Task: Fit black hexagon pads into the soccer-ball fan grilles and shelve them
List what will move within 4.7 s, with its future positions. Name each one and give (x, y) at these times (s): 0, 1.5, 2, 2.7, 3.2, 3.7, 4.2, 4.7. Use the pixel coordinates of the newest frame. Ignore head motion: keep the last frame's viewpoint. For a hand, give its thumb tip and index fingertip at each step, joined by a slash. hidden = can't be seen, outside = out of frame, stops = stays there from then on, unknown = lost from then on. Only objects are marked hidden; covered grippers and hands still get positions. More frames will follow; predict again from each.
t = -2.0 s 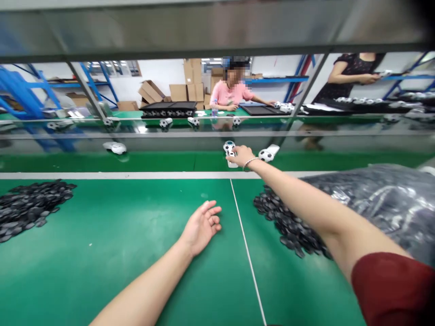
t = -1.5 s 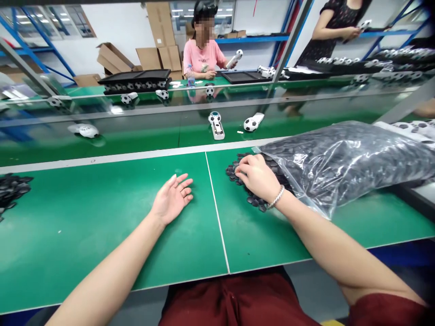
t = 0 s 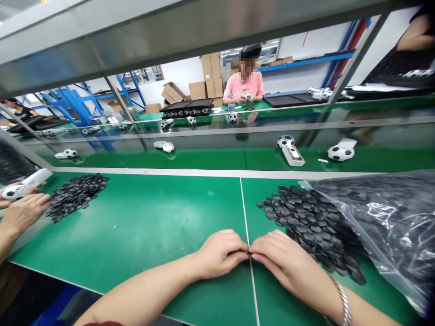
white soccer-ball handheld fan: (164, 146) (185, 139) (209, 212) (242, 249) (228, 243) (232, 240) (238, 236) (229, 230)
black hexagon pad: (249, 254) hidden hidden (256, 213) (239, 233) (239, 231) (238, 229) (226, 222)
left hand: (252, 258)/(253, 263) (182, 147)/(185, 137) (208, 211)/(217, 191) (243, 243)/(244, 206) (243, 239)/(239, 207) (243, 236)/(239, 209) (228, 230)/(238, 207) (216, 219)/(235, 202)
right hand: (256, 255)/(250, 256) (266, 230)/(261, 235) (265, 239)/(259, 240) (259, 214)/(258, 214) (241, 233)/(245, 235) (242, 233)/(243, 214) (260, 205)/(258, 205) (258, 212)/(257, 215)

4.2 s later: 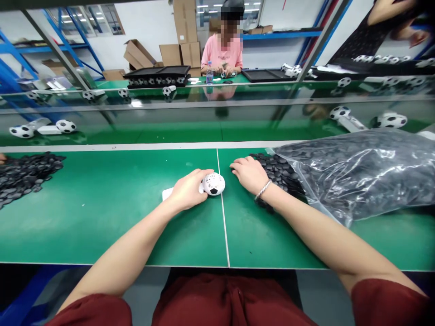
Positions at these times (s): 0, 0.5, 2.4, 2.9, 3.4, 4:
black hexagon pad: (213, 191) (202, 187) hidden hidden (203, 195) (205, 197)
left hand: (204, 193)/(214, 173) (194, 186)/(210, 169) unknown
right hand: (233, 170)/(231, 171) (231, 176)/(230, 179) (245, 182)/(242, 179) (235, 183)/(235, 178) (237, 186)/(234, 187) (235, 183)/(233, 186)

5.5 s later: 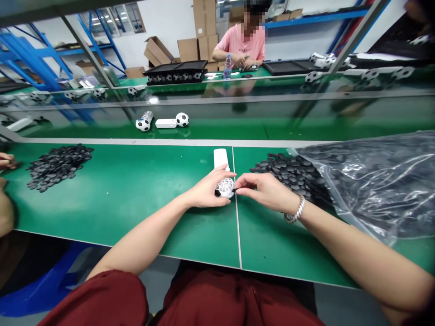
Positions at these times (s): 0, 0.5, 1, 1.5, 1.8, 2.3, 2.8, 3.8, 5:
black hexagon pad: (234, 189) (230, 192) (231, 192) (230, 191) (230, 192) (231, 192) (229, 195) (214, 191) hidden
left hand: (227, 202)/(236, 176) (231, 198)/(236, 176) (230, 197)/(237, 177) (229, 197)/(236, 180) (230, 196)/(235, 179) (231, 197)/(236, 182) (233, 200)/(231, 179) (218, 196)/(229, 177) (226, 190)/(227, 178)
right hand: (237, 190)/(236, 192) (233, 192)/(236, 194) (234, 192)/(236, 194) (232, 192)/(237, 192) (232, 192)/(237, 193) (233, 190)/(238, 191) (259, 183)/(260, 183) (232, 188)/(226, 191) (226, 184)/(233, 178)

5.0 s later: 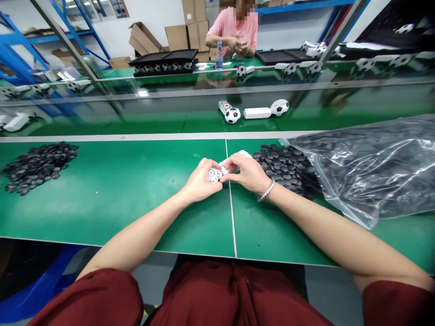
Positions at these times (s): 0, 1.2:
white soccer-ball handheld fan: (222, 170) (212, 156)
left hand: (220, 183)/(220, 171) (199, 150)/(201, 152)
right hand: (220, 177)/(227, 171) (229, 175)/(228, 166)

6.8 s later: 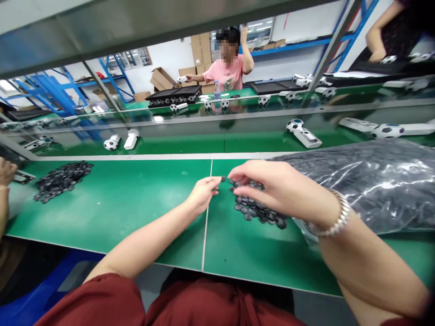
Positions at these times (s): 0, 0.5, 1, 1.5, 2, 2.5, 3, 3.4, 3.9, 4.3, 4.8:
white soccer-ball handheld fan: (132, 139) (132, 139) (132, 139) (148, 133) (172, 158) (183, 183) (183, 194) (184, 191) (186, 191) stops
black hexagon pad: (223, 179) (218, 184) hidden hidden hidden (215, 181) (209, 198) (209, 199) (209, 198) (209, 197) (205, 199)
left hand: (220, 178)/(226, 181) (219, 184)/(222, 187) (165, 147)/(154, 142) (155, 143)/(150, 143) (172, 176)/(173, 167) (200, 198)/(196, 170) (209, 202)/(209, 180) (214, 202)/(211, 182) (213, 202)/(211, 181) (214, 200)/(211, 183) (196, 194)/(211, 180)
right hand: (239, 191)/(232, 184) (225, 183)/(219, 183) unknown

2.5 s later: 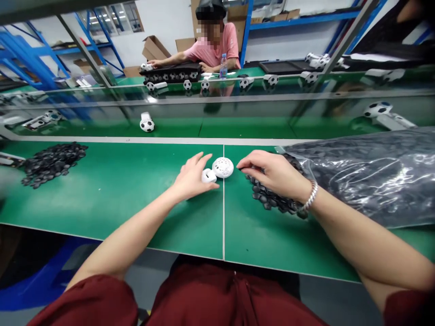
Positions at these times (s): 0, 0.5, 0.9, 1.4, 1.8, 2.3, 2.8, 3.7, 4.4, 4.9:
white soccer-ball handheld fan: (217, 171) (216, 184) (215, 181) (219, 181) (222, 180) (222, 180) (217, 179) stops
black hexagon pad: (239, 169) (229, 188) (228, 188) (227, 188) (227, 187) (221, 188) (217, 185) stops
black hexagon pad: hidden hidden hidden hidden hidden hidden (243, 170) (230, 187) stops
left hand: (215, 188)/(210, 157) (226, 192)/(225, 168) (233, 192)/(227, 171) (231, 192)/(228, 169) (233, 190)/(228, 171) (211, 183)/(227, 168) (207, 181)/(225, 166) (223, 197)/(225, 169) (230, 191)/(225, 170) (229, 192)/(227, 172)
right hand: (245, 169)/(238, 171) (232, 188)/(229, 190) (231, 188)/(233, 187) (230, 188)/(226, 173) (231, 189)/(227, 172) (250, 173)/(251, 175) (250, 175)/(248, 175) (233, 188)/(230, 190) (229, 188)/(225, 171) (227, 188)/(224, 175)

